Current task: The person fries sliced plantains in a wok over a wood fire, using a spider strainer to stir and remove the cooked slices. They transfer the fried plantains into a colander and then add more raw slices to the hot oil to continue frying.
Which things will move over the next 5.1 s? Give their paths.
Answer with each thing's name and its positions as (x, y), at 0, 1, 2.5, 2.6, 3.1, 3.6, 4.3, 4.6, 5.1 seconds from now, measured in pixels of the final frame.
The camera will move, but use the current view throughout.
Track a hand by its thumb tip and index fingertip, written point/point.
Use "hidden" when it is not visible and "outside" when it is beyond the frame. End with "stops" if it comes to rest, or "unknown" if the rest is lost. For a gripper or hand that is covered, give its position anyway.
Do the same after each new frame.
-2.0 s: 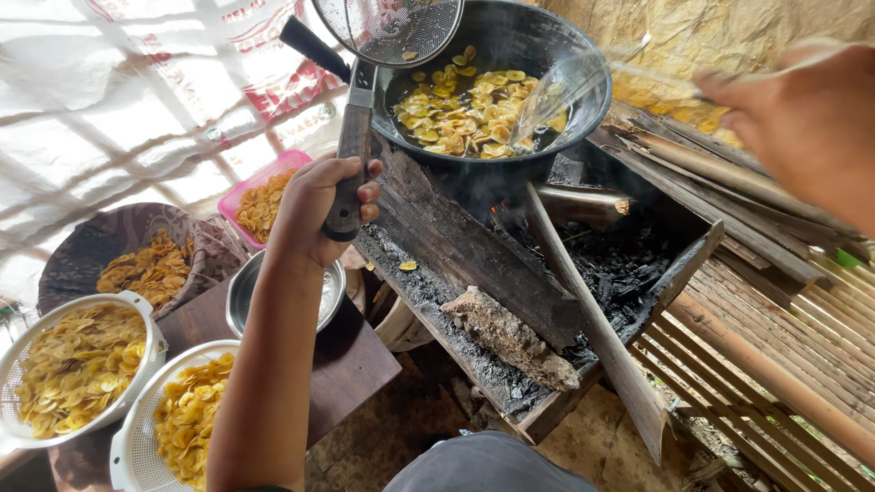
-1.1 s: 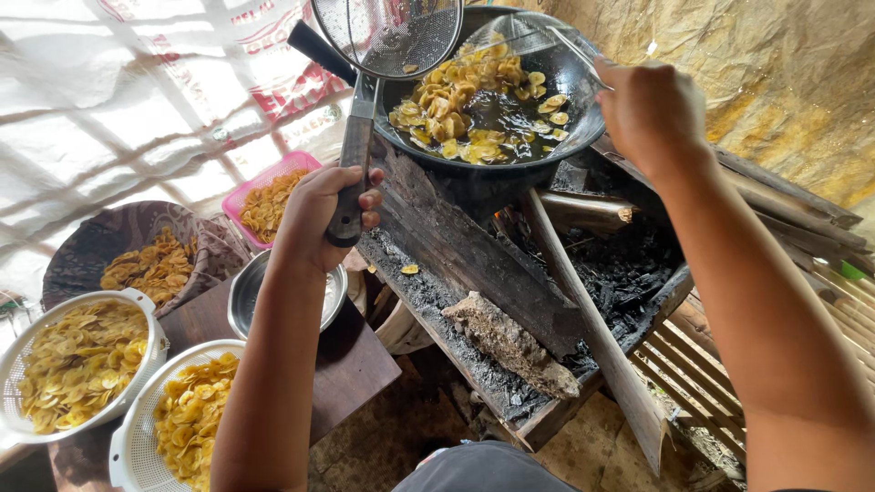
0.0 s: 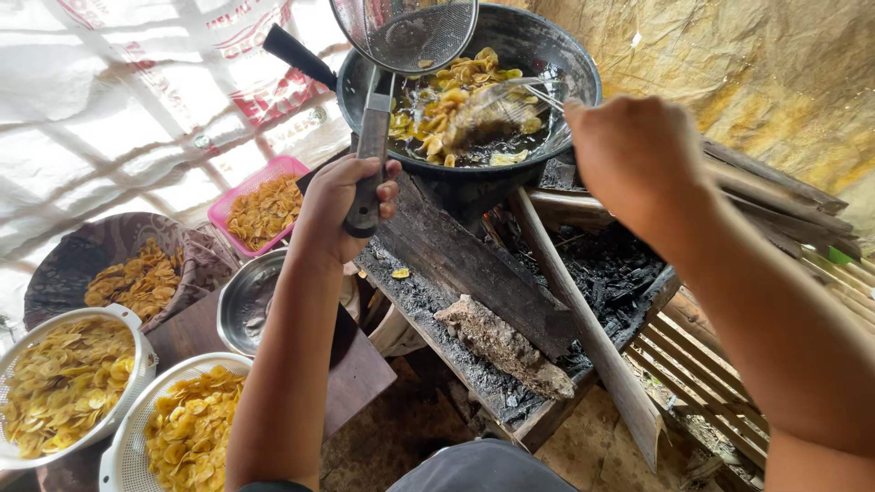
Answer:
fine mesh strainer with black handle: (386, 71) (354, 73) (367, 64) (364, 66) (355, 72) (345, 77) (352, 69) (341, 71) (346, 75)
wire spider skimmer: (517, 96) (499, 82) (520, 78) (514, 74) (538, 36) (498, 33) (539, 42) (502, 59) (498, 73)
batch of frying plantain slices: (458, 107) (459, 111) (447, 98) (441, 98) (457, 95) (455, 100) (463, 116) (462, 113) (455, 115)
left hand: (369, 161)/(381, 157) (345, 167)/(356, 161) (352, 163)/(363, 156) (349, 165)/(360, 155) (343, 169)/(357, 161) (335, 179)/(348, 168) (346, 170)/(357, 162) (335, 171)/(347, 167) (336, 174)/(352, 166)
right hand: (602, 128)/(594, 108) (569, 128)/(564, 110) (593, 121)/(593, 104) (577, 122)/(573, 100) (593, 95)/(600, 74) (543, 79)/(550, 80) (604, 71)/(614, 81) (563, 81)/(572, 90) (580, 98)/(580, 91)

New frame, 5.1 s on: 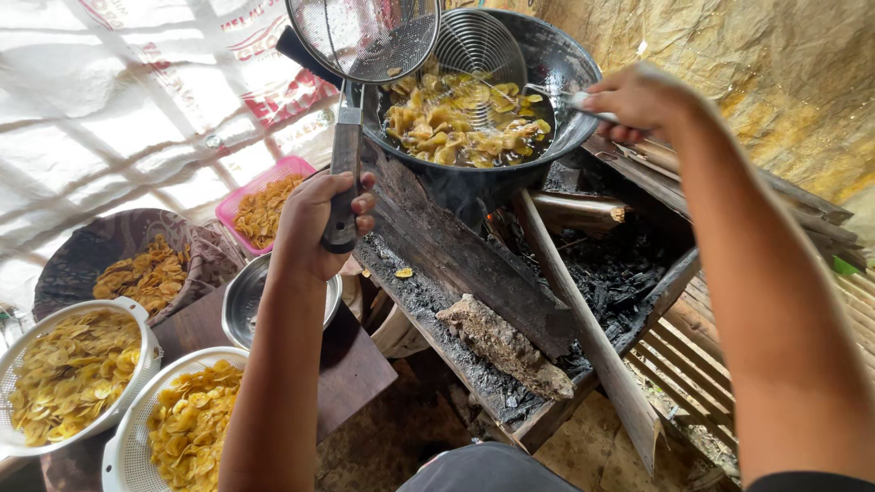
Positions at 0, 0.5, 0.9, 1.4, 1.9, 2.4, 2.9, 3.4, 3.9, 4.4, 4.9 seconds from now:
fine mesh strainer with black handle: (355, 79) (353, 77) (338, 76) (362, 64) (347, 74) (349, 71) (377, 70) (379, 79) stops
wire spider skimmer: (506, 79) (482, 32) (485, 64) (540, 101) (480, 34) (480, 77) (542, 115) (538, 75) (518, 45) (514, 76) (515, 118)
batch of frying plantain slices: (462, 120) (462, 121) (483, 123) (459, 115) (457, 113) (476, 123) (467, 114) (458, 97) (473, 97) (470, 112) (472, 114)
left hand: (344, 177)/(359, 169) (342, 183)/(355, 175) (333, 176)/(344, 172) (350, 169)/(364, 160) (341, 176)/(351, 173) (341, 172)/(354, 165) (365, 169)/(378, 162) (367, 179)/(380, 169) (364, 178)/(372, 172) (364, 177)/(377, 171) (369, 182)/(379, 178)
right hand: (588, 104)/(588, 98) (520, 77)/(522, 59) (583, 86)/(551, 70) (627, 128)/(611, 107) (545, 80)/(542, 61) (579, 105)/(552, 93) (640, 152)/(641, 136) (575, 120)/(584, 99) (560, 96)/(563, 81) (579, 136)/(580, 119) (605, 184)/(603, 151)

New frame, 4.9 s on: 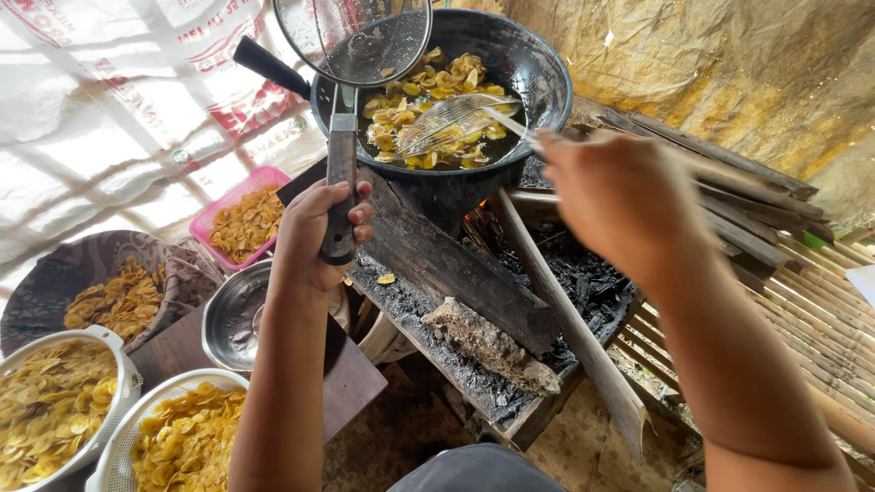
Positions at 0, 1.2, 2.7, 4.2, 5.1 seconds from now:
fine mesh strainer with black handle: (346, 83) (331, 76) (326, 79) (330, 94) (330, 90)
wire spider skimmer: (479, 116) (480, 51) (463, 27) (525, 110) (454, 109)
batch of frying plantain slices: (432, 115) (442, 112) (444, 116) (422, 123) (404, 114)
right hand: (569, 174)/(566, 143) (540, 123)/(531, 90) (520, 73)/(522, 47) (597, 72)/(629, 71) (503, 144)/(509, 148)

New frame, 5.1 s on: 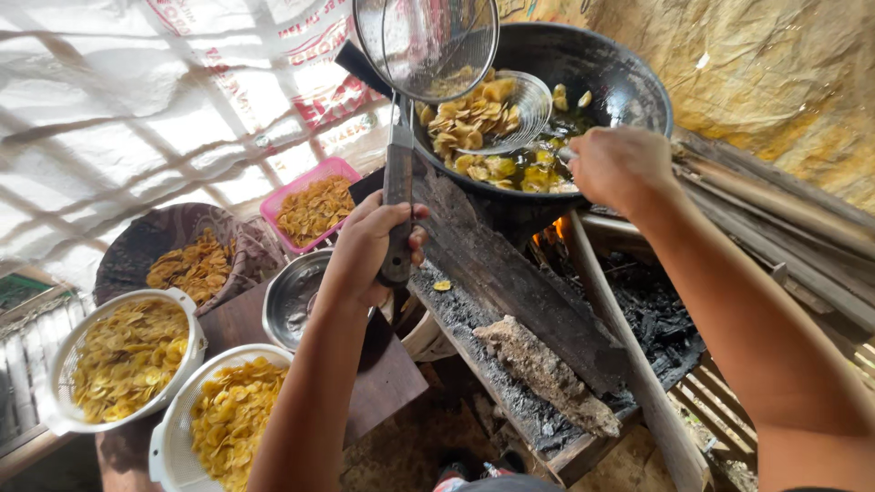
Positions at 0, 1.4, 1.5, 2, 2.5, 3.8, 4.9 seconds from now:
fine mesh strainer with black handle: (409, 97) (382, 109) (386, 105) (506, 131) (501, 136) (429, 115) (420, 103)
wire spider skimmer: (526, 123) (571, 110) (603, 87) (602, 41) (594, 40) (605, 120) (531, 104)
batch of frying plantain slices: (473, 123) (512, 85) (538, 62) (533, 35) (513, 114) (442, 82) (438, 66)
left hand: (400, 206)/(409, 201) (380, 192)/(386, 188) (386, 182)/(394, 176) (477, 173)/(500, 179) (470, 176)/(494, 179) (406, 173)/(428, 177) (396, 158)/(412, 160)
right hand: (574, 166)/(578, 170) (642, 138)/(640, 129) (676, 114)/(678, 103) (671, 69)/(682, 71) (651, 91)/(656, 59) (649, 107)/(659, 97) (598, 140)/(597, 137)

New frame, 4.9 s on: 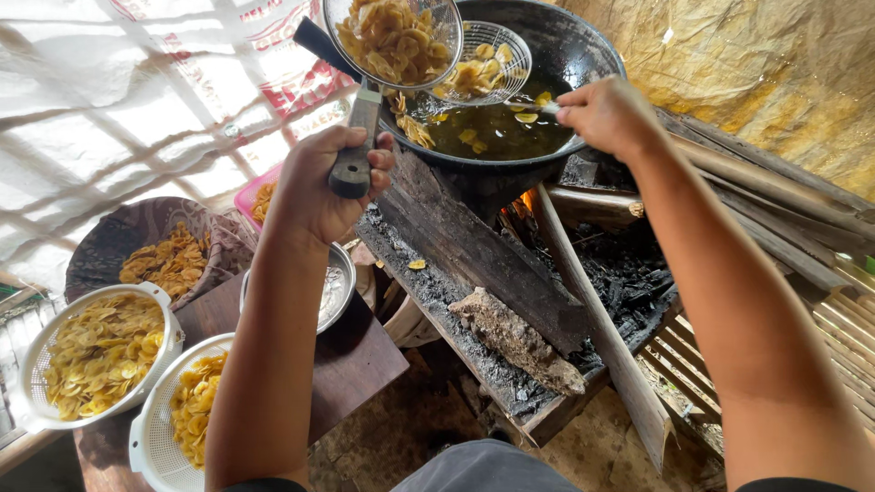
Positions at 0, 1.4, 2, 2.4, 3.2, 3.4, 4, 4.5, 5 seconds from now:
fine mesh strainer with black handle: (379, 79) (452, 111) (393, 52) (388, 39) (381, 14) (391, 13) (395, 21) (401, 18) (391, 37)
wire spider skimmer: (495, 82) (542, 16) (538, 38) (534, 32) (474, 45) (444, 64) (534, 37) (501, 72) (561, 52)
batch of frying plantain slices: (394, 41) (467, 82) (415, 21) (408, 11) hidden hidden (413, 10) (421, 5) (413, 21)
left hand: (357, 134)/(375, 137) (415, 149)/(440, 154) (355, 76)/(384, 82) (341, 63)/(368, 71) outside outside/(371, 1) (362, 19)/(371, 31) (367, 22)/(392, 30) (364, 54)/(390, 59)
right hand: (560, 116)/(560, 113) (614, 67)/(618, 40) (621, 62)/(610, 46) (611, 56)/(605, 45) (485, 118)/(489, 75) (464, 138)/(467, 99) (603, 108)/(590, 74) (600, 127)/(571, 101) (624, 90)/(633, 91)

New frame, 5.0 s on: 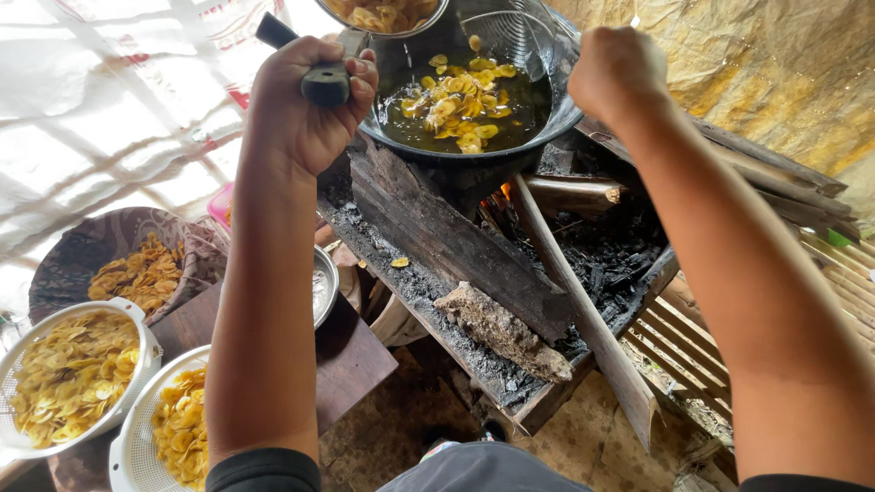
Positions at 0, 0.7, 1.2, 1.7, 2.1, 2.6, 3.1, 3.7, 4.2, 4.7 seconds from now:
fine mesh strainer with black handle: (362, 30) (353, 32) (344, 44) (359, 71) (444, 111) (460, 105) (411, 74) (368, 50) (366, 45) (394, 74)
wire spider skimmer: (533, 38) (485, 106) (474, 112) (572, 29) (535, 17) (552, 23) (568, 29) (459, 118) (516, 91) (549, 6)
batch of frying plantain slices: (383, 12) (372, 11) (358, 16) (370, 42) (461, 82) (477, 71) (430, 37) (388, 17) (385, 20) (410, 41)
left hand: (335, 49)/(362, 53) (330, 57)/(358, 63) (319, 67)/(343, 75) (341, 100)/(361, 104) (407, 132)/(432, 138) (430, 125)/(452, 132) (379, 96)/(403, 101) (339, 66)/(364, 70) (337, 56)/(358, 64) (367, 97)/(388, 101)
right hand: (596, 73)/(605, 74) (552, 92)/(580, 97) (571, 98)/(577, 114) (690, 14)/(701, 28) (601, 44)/(623, 46) (614, 100)/(600, 56) (609, 85)/(617, 77) (536, 113)/(539, 128) (614, 91)/(612, 106) outside/(662, 2)

